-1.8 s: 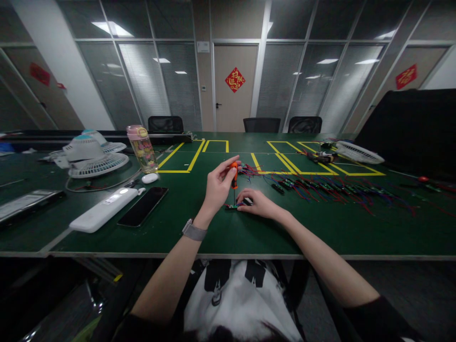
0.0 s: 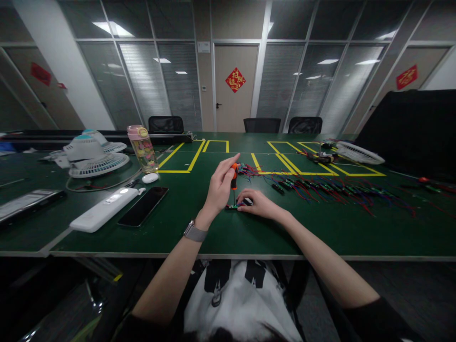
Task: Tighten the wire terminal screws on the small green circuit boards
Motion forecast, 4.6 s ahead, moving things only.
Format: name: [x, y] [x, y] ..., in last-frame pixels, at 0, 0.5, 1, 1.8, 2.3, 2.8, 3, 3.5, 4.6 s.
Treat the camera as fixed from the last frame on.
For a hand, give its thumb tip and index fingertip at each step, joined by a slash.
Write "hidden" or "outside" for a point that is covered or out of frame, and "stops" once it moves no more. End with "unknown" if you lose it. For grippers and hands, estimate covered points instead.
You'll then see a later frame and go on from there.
left hand: [233, 168]/[242, 156] [231, 166]/[238, 155] [231, 167]/[236, 154] [226, 165]/[229, 156] [229, 165]/[235, 155] stops

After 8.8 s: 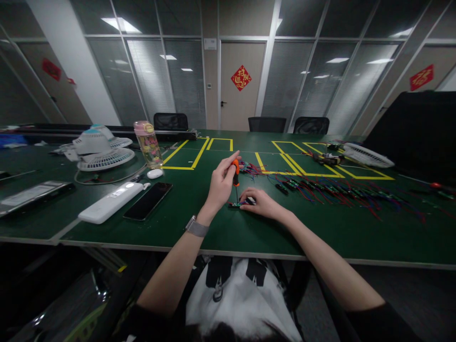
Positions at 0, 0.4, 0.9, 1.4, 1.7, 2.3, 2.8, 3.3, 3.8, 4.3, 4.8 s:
left hand: [236, 165]/[243, 153] [237, 167]/[243, 152] [240, 167]/[243, 154] [242, 169]/[241, 155] [240, 168]/[242, 153] [243, 170]/[244, 158] [243, 170]/[244, 159] [242, 168]/[242, 157] [242, 170]/[244, 157] [241, 168]/[244, 156] [237, 166]/[242, 152]

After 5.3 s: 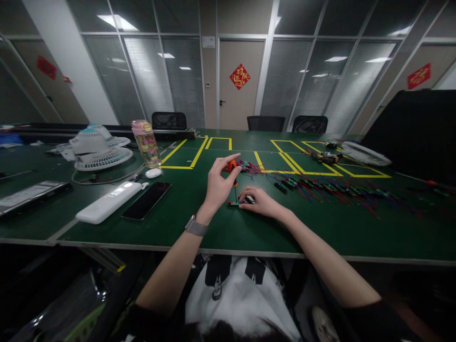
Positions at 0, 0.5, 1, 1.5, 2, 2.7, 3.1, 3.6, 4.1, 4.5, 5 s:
left hand: [240, 167]/[240, 154] [237, 165]/[241, 152] [238, 166]/[241, 153] [239, 166]/[240, 155] [233, 164]/[239, 151] [236, 164]/[238, 153] [236, 164]/[239, 153] [237, 165]/[241, 153] [239, 166]/[241, 154] [241, 168]/[242, 153] [248, 177]/[253, 159]

